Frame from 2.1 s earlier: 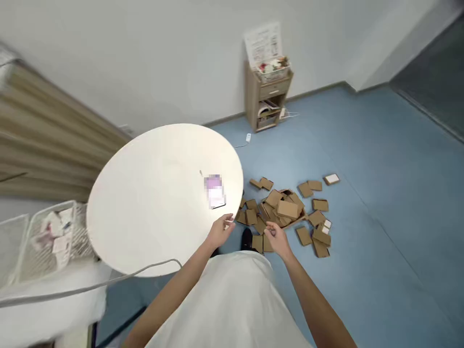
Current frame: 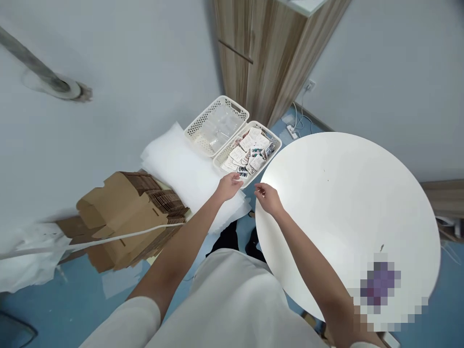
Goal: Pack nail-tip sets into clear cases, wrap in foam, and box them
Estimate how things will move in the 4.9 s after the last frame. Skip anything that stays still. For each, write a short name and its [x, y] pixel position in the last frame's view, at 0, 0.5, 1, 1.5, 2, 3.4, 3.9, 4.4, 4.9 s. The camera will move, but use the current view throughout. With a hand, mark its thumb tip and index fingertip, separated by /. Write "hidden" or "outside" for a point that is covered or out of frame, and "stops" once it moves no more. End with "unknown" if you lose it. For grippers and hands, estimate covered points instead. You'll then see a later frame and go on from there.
white card of pink nail tips: hidden hidden [240, 157] [235, 157] [260, 185] [281, 205] [283, 202] [283, 201] [283, 198]
left hand: [243, 183]/[240, 176] [247, 170]/[247, 165] [236, 162]/[239, 160] [231, 156]/[233, 153] [256, 177]/[257, 173] [266, 201]/[276, 196] [262, 204]/[270, 199] [267, 201]/[276, 190] [267, 201]/[272, 189]
right hand: [257, 192]/[254, 186] [254, 167]/[250, 167] [250, 162]/[248, 154] [243, 160]/[246, 158] [270, 189]/[269, 190] [280, 218]/[289, 211] [279, 211]/[292, 200] [281, 213]/[287, 206] [283, 210]/[289, 202]

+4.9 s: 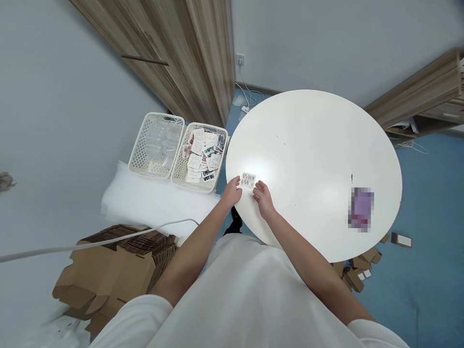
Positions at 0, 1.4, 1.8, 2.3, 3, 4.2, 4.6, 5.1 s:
white card of pink nail tips: [248, 181] [246, 167] stops
clear hinged plastic case: hidden hidden hidden hidden hidden [170, 152] [157, 159] [164, 180]
left hand: [239, 190]/[240, 177] [239, 178]/[238, 165] [239, 182]/[237, 168] [238, 187]/[236, 177] [174, 184]/[170, 179] [168, 156]/[168, 151] [157, 159]/[148, 153] [154, 191]/[156, 182]
right hand: [254, 190]/[259, 180] [251, 176]/[256, 167] [252, 179]/[257, 169] [261, 192]/[261, 187] [213, 180]/[212, 175] [176, 151]/[173, 148] [162, 155]/[156, 151] [167, 168]/[172, 161]

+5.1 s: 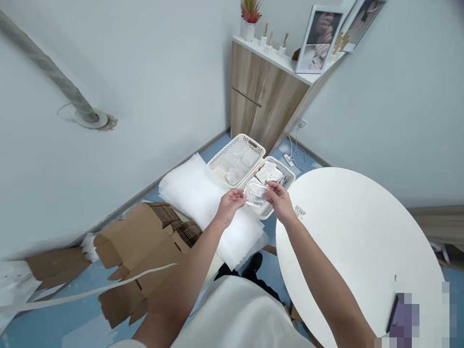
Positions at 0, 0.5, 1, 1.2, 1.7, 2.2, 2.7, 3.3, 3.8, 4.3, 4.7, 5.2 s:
clear hinged plastic case: [256, 195] [314, 241] [385, 321] [393, 337] [388, 337] [382, 328] [393, 337] [400, 344] [406, 347] [394, 334] [384, 323] [366, 309]
left hand: [247, 200]/[244, 192] [306, 238]/[298, 224] [388, 312]/[371, 289] [394, 334]/[375, 305] outside/[397, 326] [370, 343]/[389, 310] outside/[394, 320] outside/[403, 327] outside/[408, 330] [382, 329]/[374, 313] [368, 323]/[361, 312] [357, 315]/[351, 304]
right hand: [268, 189]/[268, 184] [338, 250]/[331, 234] [413, 333]/[402, 321] outside/[416, 343] [414, 347]/[403, 339] outside/[390, 332] outside/[400, 342] outside/[404, 346] outside outside/[410, 344] [419, 337]/[395, 320] [397, 323]/[377, 301]

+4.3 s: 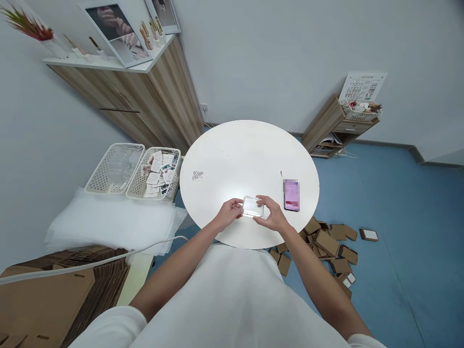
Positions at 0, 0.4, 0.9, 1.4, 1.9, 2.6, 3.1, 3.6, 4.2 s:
left hand: [244, 210]/[245, 204] [242, 213]/[242, 210] [239, 213]/[239, 210] [238, 214]/[239, 212] [240, 214]/[242, 212] [236, 219]/[237, 208] [207, 204]/[208, 197] [191, 182]/[193, 171] [193, 183]/[196, 173]
right hand: [256, 219]/[257, 205] [262, 198]/[256, 199] [261, 199]/[258, 196] [250, 220]/[253, 212] [250, 216]/[252, 209] [259, 219]/[256, 208] [260, 209]/[267, 201] [207, 186]/[208, 177] [204, 182]/[206, 173]

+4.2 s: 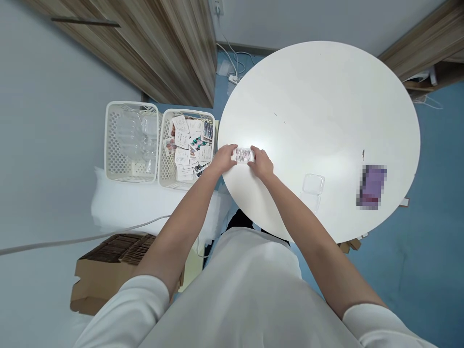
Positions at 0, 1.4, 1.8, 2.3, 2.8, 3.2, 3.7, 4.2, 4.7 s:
white card of pink nail tips: [243, 156] [294, 194] [312, 209] [308, 202] [307, 201] [310, 202] [309, 202] [311, 207] [325, 209]
clear hinged plastic case: [312, 192] [312, 192] [312, 192] [312, 192] [312, 192] [313, 194] [312, 193] [314, 200] [328, 202]
left hand: [235, 163]/[237, 148] [284, 202]/[292, 185] [305, 218]/[309, 201] [299, 210]/[303, 194] [299, 208]/[303, 193] [301, 211]/[300, 190] [301, 209]/[294, 197] [308, 213]/[306, 205] [315, 216]/[309, 204]
right hand: [250, 163]/[252, 148] [298, 206]/[304, 186] [316, 219]/[319, 201] [312, 211]/[314, 194] [313, 210]/[315, 194] [315, 213]/[323, 194] [321, 208]/[320, 192] [319, 211]/[315, 197] [336, 218]/[335, 202]

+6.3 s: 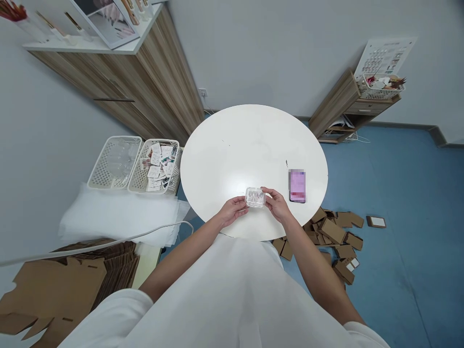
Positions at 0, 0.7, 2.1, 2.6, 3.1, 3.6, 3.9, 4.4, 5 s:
white card of pink nail tips: [254, 198] [257, 200] [227, 194] [200, 177] [194, 168] stops
clear hinged plastic case: [254, 197] [257, 200] [227, 194] [200, 177] [194, 168] stops
left hand: [246, 204]/[247, 199] [251, 205]/[248, 201] [223, 204]/[220, 186] [195, 185]/[193, 174] [189, 177]/[189, 166] [189, 178]/[189, 167] [189, 179]/[186, 166] [178, 218]/[180, 210] [153, 243]/[145, 241]
right hand: [264, 197]/[263, 192] [265, 206]/[266, 202] [234, 204]/[235, 184] [205, 185]/[208, 171] [200, 176]/[203, 163] [201, 178]/[205, 162] [200, 181]/[205, 163] [203, 208]/[200, 193] [180, 233]/[171, 230]

